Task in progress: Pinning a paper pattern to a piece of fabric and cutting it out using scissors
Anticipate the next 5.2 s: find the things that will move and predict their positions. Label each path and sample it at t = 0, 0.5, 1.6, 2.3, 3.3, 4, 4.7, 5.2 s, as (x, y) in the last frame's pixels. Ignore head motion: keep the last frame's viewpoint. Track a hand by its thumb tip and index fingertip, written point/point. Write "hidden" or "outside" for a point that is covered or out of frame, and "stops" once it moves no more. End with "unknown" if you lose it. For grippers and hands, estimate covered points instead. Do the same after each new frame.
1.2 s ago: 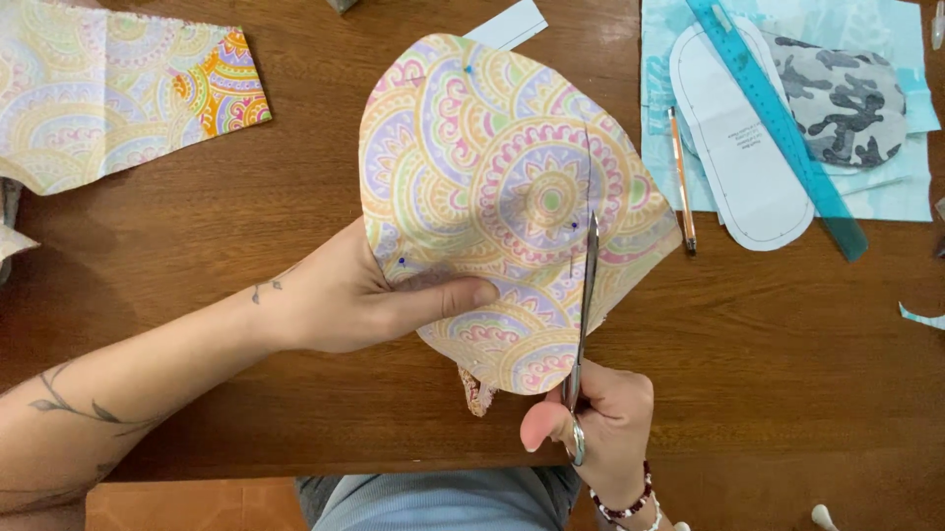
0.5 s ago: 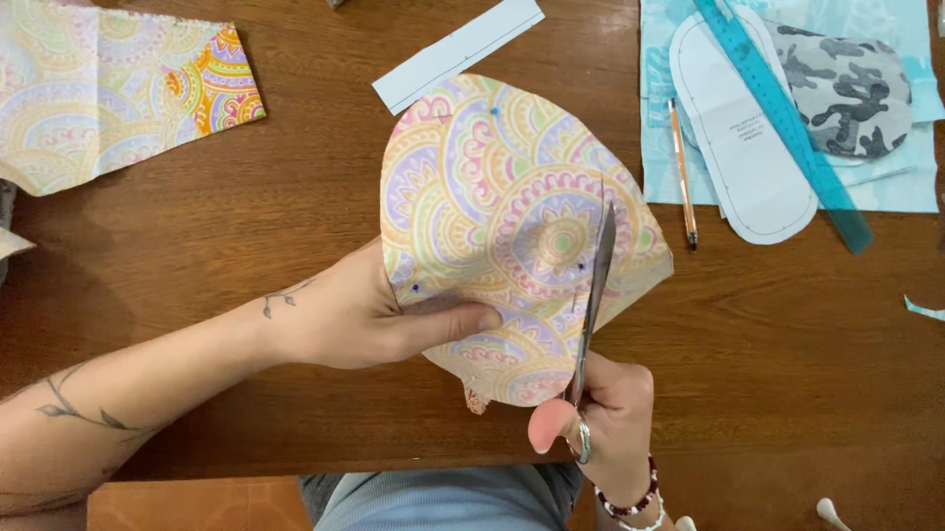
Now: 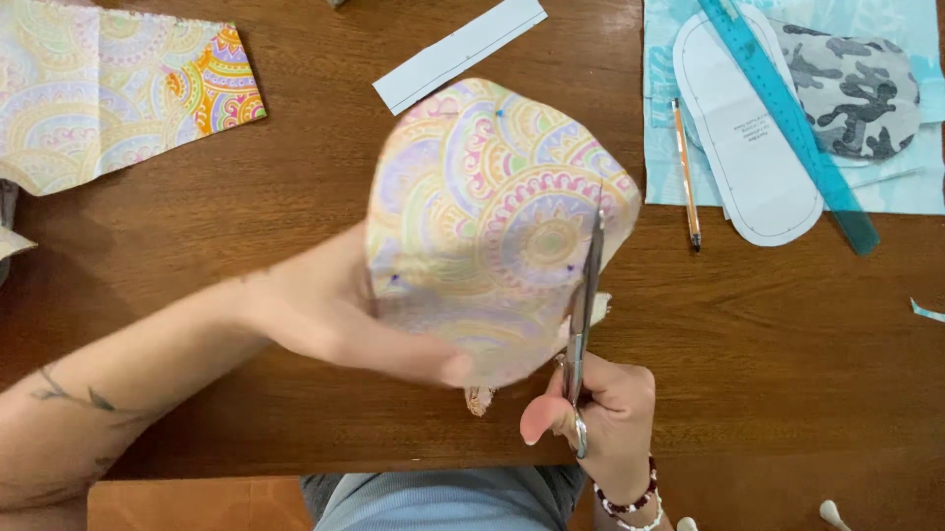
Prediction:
metal scissors: (580, 336) (548, 351) (553, 350) (507, 373) (518, 371) (523, 375) (543, 367) (615, 209)
oval pinned paisley fabric piece: (480, 229) (457, 276) (451, 273) (412, 355) (408, 355) (411, 365) (406, 366) (377, 327)
paisley fabric offcut: (617, 221) (571, 284) (568, 290) (516, 309) (514, 317) (513, 328) (507, 349) (487, 339)
left hand: (466, 379)/(514, 337) (472, 289)/(500, 260) (460, 315)/(502, 263) (467, 321)/(467, 322) (457, 326)/(472, 321) (466, 335)/(467, 336) (455, 337)/(469, 331) (404, 228)/(425, 235)
right hand: (527, 414)/(556, 426) (520, 454)/(540, 415) (517, 436)/(549, 424) (506, 494)/(528, 428) (528, 479)/(555, 431) (540, 487)/(568, 433) (560, 475)/(613, 432) (592, 283)/(671, 291)

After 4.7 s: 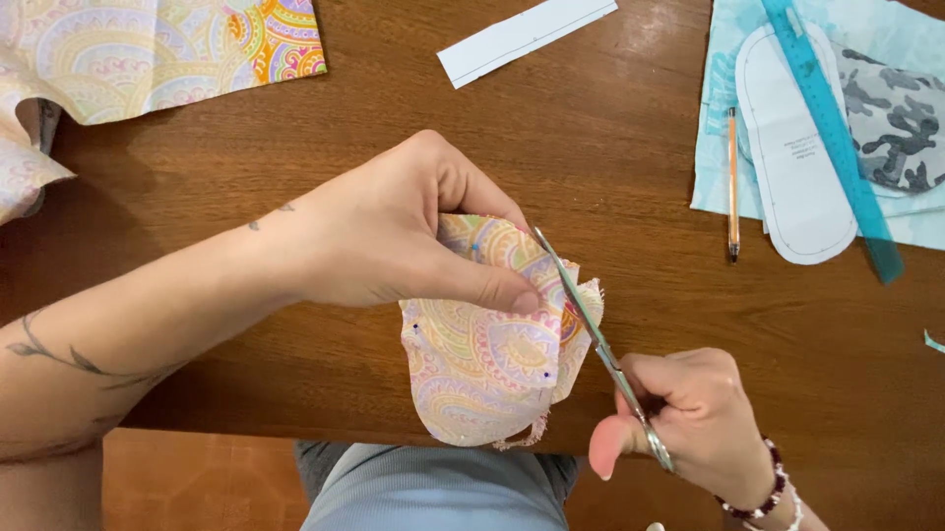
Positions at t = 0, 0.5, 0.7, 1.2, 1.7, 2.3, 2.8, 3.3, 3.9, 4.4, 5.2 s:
metal scissors: (604, 351) (678, 205) (638, 200) (646, 205) (617, 161) stops
oval pinned paisley fabric piece: (480, 333) (439, 294) (404, 330) (372, 264) (424, 272) (499, 212) (544, 100) (542, 170) (510, 104) (558, 116) (571, 130)
paisley fabric offcut: (579, 327) (513, 326) stops
left hand: (538, 308)/(543, 306) (479, 197)/(496, 207) (423, 245)/(440, 246) (332, 157)/(354, 178) (431, 189)/(424, 195) outside/(549, 34) (521, 163)/(531, 143) (512, 247)/(489, 235) (516, 202)/(514, 55) (528, 234)/(558, 164) (539, 235)/(545, 150)
right hand: (596, 461)/(646, 425) (632, 279)/(711, 295) (619, 254)/(678, 258) (680, 267)/(685, 243) (606, 271)/(623, 236) (587, 200)/(620, 177) (617, 157)/(636, 139) (546, 236)/(542, 214) (579, 229)/(583, 224) (556, 236)/(566, 223) (560, 230)/(566, 238)

